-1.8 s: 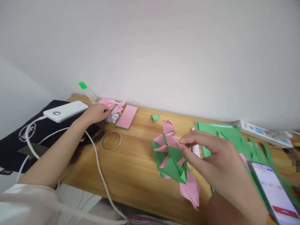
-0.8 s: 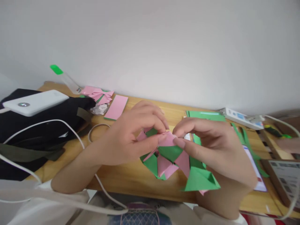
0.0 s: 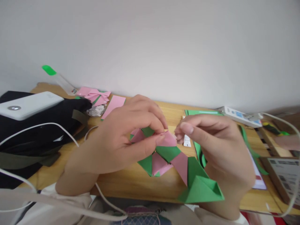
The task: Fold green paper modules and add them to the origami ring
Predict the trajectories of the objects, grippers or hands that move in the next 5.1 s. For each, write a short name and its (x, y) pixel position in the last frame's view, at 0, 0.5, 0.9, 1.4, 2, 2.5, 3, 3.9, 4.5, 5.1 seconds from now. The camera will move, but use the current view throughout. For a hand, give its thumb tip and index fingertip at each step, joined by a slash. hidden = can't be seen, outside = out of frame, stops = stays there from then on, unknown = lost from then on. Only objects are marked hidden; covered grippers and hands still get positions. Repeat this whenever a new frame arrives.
pink and green origami ring: (171, 159) (167, 159) (166, 156) (169, 158) (171, 158) (173, 161) stops
left hand: (168, 134)/(165, 143) (166, 132)/(163, 140) (167, 132)/(164, 141) (169, 134)/(165, 141) (169, 141)/(172, 148) (166, 147)/(170, 150) (164, 131)/(168, 145) (169, 132)/(169, 140) (168, 139)/(168, 144) (176, 140)/(173, 144)
right hand: (177, 125)/(179, 137) (168, 131)/(171, 140) (168, 135)/(171, 140) (172, 142)/(172, 144) (171, 139)/(174, 146) (172, 139)/(175, 149) (172, 142)/(174, 151) (171, 136)/(172, 146) (171, 139)/(173, 146) (181, 148)/(174, 137)

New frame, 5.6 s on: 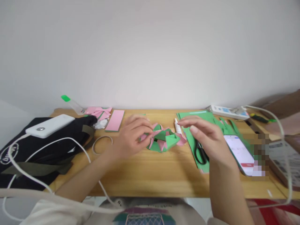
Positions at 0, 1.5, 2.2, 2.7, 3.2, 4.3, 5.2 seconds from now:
pink and green origami ring: (162, 139) (154, 148) (158, 146) (157, 145) (155, 146) (153, 147) (152, 147)
left hand: (154, 132)/(154, 135) (153, 156)/(155, 160) (158, 151)/(159, 155) (156, 149)/(157, 153) (156, 150)/(157, 154) (150, 160)/(153, 160) (148, 162)/(153, 161)
right hand: (185, 128)/(179, 126) (175, 163)/(175, 167) (177, 166)/(171, 166) (171, 152)/(172, 154) (166, 148)/(170, 156) (164, 160)/(166, 166) (162, 167)/(162, 168)

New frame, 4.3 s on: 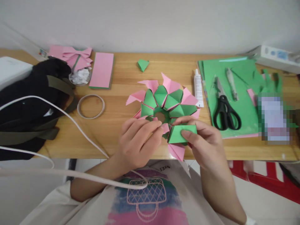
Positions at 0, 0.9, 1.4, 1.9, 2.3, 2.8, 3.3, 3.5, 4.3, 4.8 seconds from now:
pink and green origami ring: (163, 112) (163, 112) (164, 113) (168, 111) (171, 110) (173, 114) (177, 114) (176, 112) (168, 115) (168, 113)
right hand: (180, 130)/(183, 138) (177, 139)/(179, 141) (175, 141)/(178, 141) (177, 144)/(180, 143) (178, 144)/(182, 143) (182, 150)/(193, 157) (186, 147)/(195, 152) (184, 137)/(182, 140) (191, 138)/(195, 148) (195, 136)/(192, 145)

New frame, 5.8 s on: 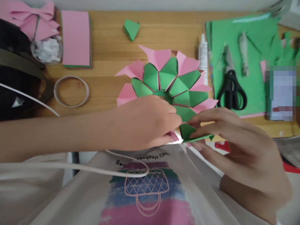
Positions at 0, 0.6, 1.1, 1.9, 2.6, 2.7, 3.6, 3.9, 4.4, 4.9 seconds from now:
pink and green origami ring: (163, 95) (145, 106) (148, 110) (141, 105) (120, 89) (121, 88) (146, 101) (141, 100) (136, 99) (138, 100)
left hand: (173, 138)/(163, 133) (178, 125)/(168, 130) (184, 125)/(176, 116) (160, 40)/(157, 51) (147, 6)/(142, 9) (149, 6)/(147, 11) (182, 65)/(190, 71) (172, 74)/(177, 76) (155, 82)/(161, 86) (156, 94)/(165, 88)
right hand: (197, 142)/(193, 140) (204, 143)/(216, 123) (175, 122)/(170, 115) (174, 72)/(175, 30) (153, 42)/(134, 8) (164, 43)/(155, 2) (179, 102)/(175, 93) (172, 102)/(161, 96) (165, 105)/(154, 103) (168, 107)/(158, 107)

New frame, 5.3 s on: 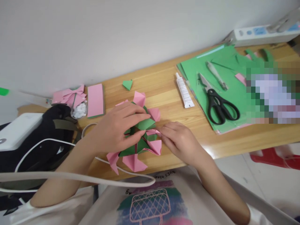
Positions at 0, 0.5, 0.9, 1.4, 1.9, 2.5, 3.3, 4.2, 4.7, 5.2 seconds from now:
pink and green origami ring: (136, 135) (134, 137) (134, 137) (134, 137) (132, 137) (131, 139) (129, 140) stops
left hand: (144, 130)/(151, 123) (146, 131)/(150, 122) (147, 128)/(152, 120) (147, 129)/(151, 119) (148, 131)/(151, 121) (144, 133)/(149, 125) (145, 137)/(150, 129) (144, 133)/(150, 121) (144, 134)/(149, 123) (141, 132)/(149, 121)
right hand: (159, 133)/(154, 136) (158, 135)/(152, 130) (149, 125)/(152, 132) (149, 126)/(151, 132) (149, 127)/(151, 132) (148, 126)/(149, 130) (144, 131)/(149, 133) (152, 131)/(155, 128) (155, 131)/(153, 127) (149, 136)/(148, 137)

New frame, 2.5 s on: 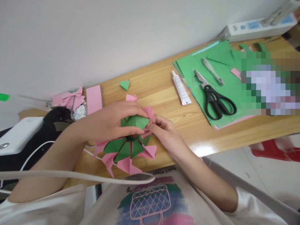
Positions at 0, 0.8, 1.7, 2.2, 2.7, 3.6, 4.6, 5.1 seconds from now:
pink and green origami ring: (129, 137) (128, 138) (129, 137) (129, 137) (127, 138) (125, 138) (125, 136) (124, 133)
left hand: (142, 131)/(146, 123) (143, 134)/(147, 127) (142, 130)/(148, 119) (141, 132)/(146, 121) (139, 130)/(146, 119) (138, 131)/(144, 122) (137, 132)/(140, 125) (137, 130)/(140, 123)
right hand: (145, 124)/(147, 128) (142, 129)/(147, 131) (150, 129)/(153, 126) (152, 128)/(150, 125) (147, 134)/(146, 134) (146, 134)/(147, 131) (147, 140)/(145, 137) (144, 134)/(144, 135)

